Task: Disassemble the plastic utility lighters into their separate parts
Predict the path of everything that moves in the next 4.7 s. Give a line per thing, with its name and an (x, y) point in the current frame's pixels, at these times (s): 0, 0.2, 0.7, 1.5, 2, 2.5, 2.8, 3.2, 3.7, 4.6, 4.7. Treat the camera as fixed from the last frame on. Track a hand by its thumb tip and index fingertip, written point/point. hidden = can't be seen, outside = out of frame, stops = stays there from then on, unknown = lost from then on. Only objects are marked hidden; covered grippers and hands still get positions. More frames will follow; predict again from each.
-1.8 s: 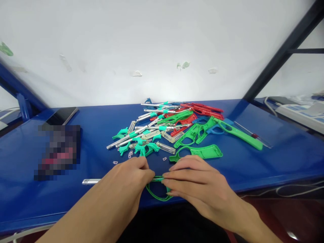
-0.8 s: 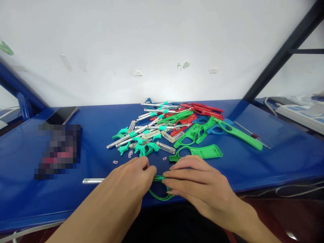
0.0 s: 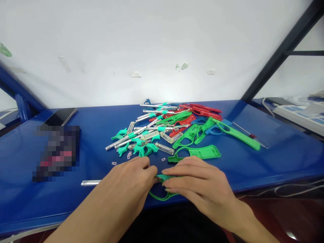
open green lighter body with metal barrel: (159, 184) (160, 184) (158, 185) (158, 185) (159, 186) (157, 185) (157, 184) (157, 184) (158, 184) (153, 186) (152, 185)
left hand: (141, 178)/(151, 185) (136, 183)/(151, 187) (140, 185)/(154, 190) (131, 186)/(149, 188) (138, 184)/(154, 189) (131, 185)/(156, 185) (131, 193)/(150, 190) (130, 198)/(147, 189) (131, 200)/(146, 195) (127, 189)/(149, 186) (128, 188)/(150, 185)
right hand: (174, 184)/(165, 188) (174, 184)/(166, 187) (174, 185)/(165, 187) (169, 194)/(162, 188) (170, 193)/(162, 187) (169, 190)/(162, 185) (168, 190)/(161, 185) (169, 190)/(161, 184) (170, 187)/(159, 184) (166, 193)/(159, 187) (166, 193)/(158, 186)

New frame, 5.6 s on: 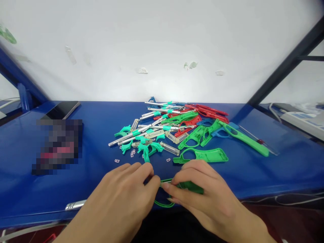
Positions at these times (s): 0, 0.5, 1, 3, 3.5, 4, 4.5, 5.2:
open green lighter body with metal barrel: (162, 188) (166, 191) (164, 186) (170, 185) (170, 179) (173, 178) (175, 177) (168, 176)
left hand: (136, 196)/(153, 195) (147, 196)/(153, 202) (159, 190)/(160, 185) unknown
right hand: (175, 191)/(164, 188) (171, 192)/(169, 197) (172, 190)/(170, 195) (182, 181)/(185, 186) (182, 176)/(183, 181) (191, 186)/(182, 183) (190, 181)/(180, 184) (190, 183)/(180, 178)

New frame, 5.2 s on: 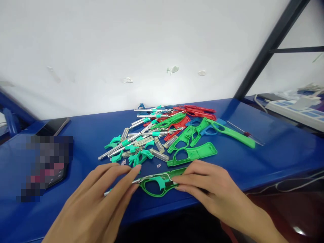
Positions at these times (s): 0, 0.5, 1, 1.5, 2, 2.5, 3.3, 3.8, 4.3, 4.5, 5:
clear plastic fuel tank: (160, 155) (160, 155) (160, 155) (160, 155) (160, 155) (160, 155) (156, 155) (166, 150) (169, 141) (165, 150) (181, 151)
left hand: (131, 193)/(143, 175) (126, 191)/(135, 184) (124, 190)/(138, 184) (120, 188)/(136, 190) (119, 186)/(138, 182) (122, 191)/(134, 178) (132, 162)/(144, 163) (149, 163)/(157, 166) (148, 149)/(151, 153) (144, 149)/(146, 149) (154, 147)/(155, 147)
right hand: (179, 187)/(170, 183) (179, 187)/(169, 180) (179, 186)/(170, 181) (179, 187)/(170, 182) (179, 186)/(169, 182) (179, 187)/(170, 181) (159, 158)/(166, 159) (169, 153)/(175, 155) (173, 146)/(167, 139) (167, 155)/(163, 151) (179, 151)/(174, 151)

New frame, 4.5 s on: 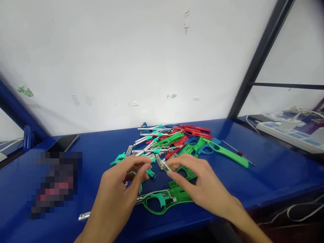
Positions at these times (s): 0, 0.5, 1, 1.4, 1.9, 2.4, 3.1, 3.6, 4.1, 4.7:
clear plastic fuel tank: (167, 167) (179, 169) (166, 173) (167, 170) (167, 175) (163, 177) (165, 175) (199, 168) (183, 192) (182, 200)
small pale pink valve lever: hidden hidden (156, 168) (156, 170) (159, 178) (156, 180) (160, 176) (202, 169) (183, 197) (182, 205)
left hand: (149, 166)/(150, 166) (157, 165)/(158, 165) (155, 166)/(153, 169) (156, 166)/(145, 177) (156, 169)/(139, 185) (155, 174)/(134, 186) (160, 168)/(145, 180) (157, 182)/(165, 185) (156, 204)/(159, 205) (154, 200)/(159, 206)
right hand: (168, 172)/(164, 168) (178, 168)/(174, 169) (169, 175)/(165, 174) (171, 172)/(166, 171) (178, 170)/(165, 170) (171, 172)/(164, 174) (171, 172)/(166, 172) (188, 170)/(193, 178) (179, 184)/(177, 194) (181, 181)/(178, 198)

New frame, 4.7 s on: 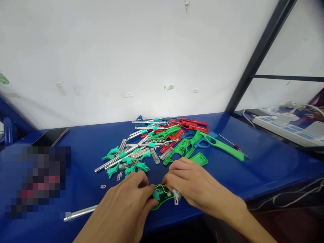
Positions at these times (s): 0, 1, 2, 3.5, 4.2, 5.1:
clear plastic fuel tank: (176, 195) (179, 195) (174, 181) (170, 182) (169, 184) (175, 182)
left hand: (147, 195)/(153, 200) (151, 187)/(156, 191) (156, 185)/(165, 185) (156, 184)/(165, 184) (156, 186)/(165, 188) (164, 196)/(166, 184)
right hand: (176, 176)/(172, 193) (172, 177)/(174, 194) (172, 188)/(169, 181) (170, 184)/(165, 177) (169, 187)/(163, 178) (171, 187)/(166, 180)

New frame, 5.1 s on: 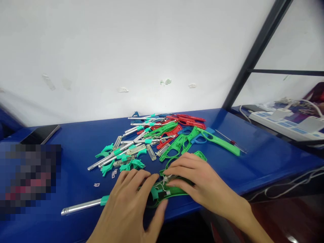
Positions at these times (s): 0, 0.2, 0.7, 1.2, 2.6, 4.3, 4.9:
open green lighter body with metal barrel: (156, 194) (157, 193) (157, 193) (157, 193) (158, 188) (150, 199) (149, 200)
green lighter casing half: (196, 156) (196, 156) (196, 156) (196, 156) (196, 156) (162, 184) (164, 190)
clear plastic fuel tank: (171, 178) (173, 179) (171, 183) (171, 185) (173, 184) hidden hidden
left hand: (160, 193)/(162, 181) (160, 194)/(163, 182) (160, 192)/(165, 180) (160, 193)/(166, 182) (159, 196)/(165, 190) (114, 204)/(126, 182) (126, 203)/(137, 189)
right hand: (167, 184)/(162, 177) (170, 183)/(163, 177) (175, 186)/(164, 182) (176, 185)/(162, 183) (178, 184)/(173, 188) (180, 174)/(167, 178) (173, 198)/(163, 181)

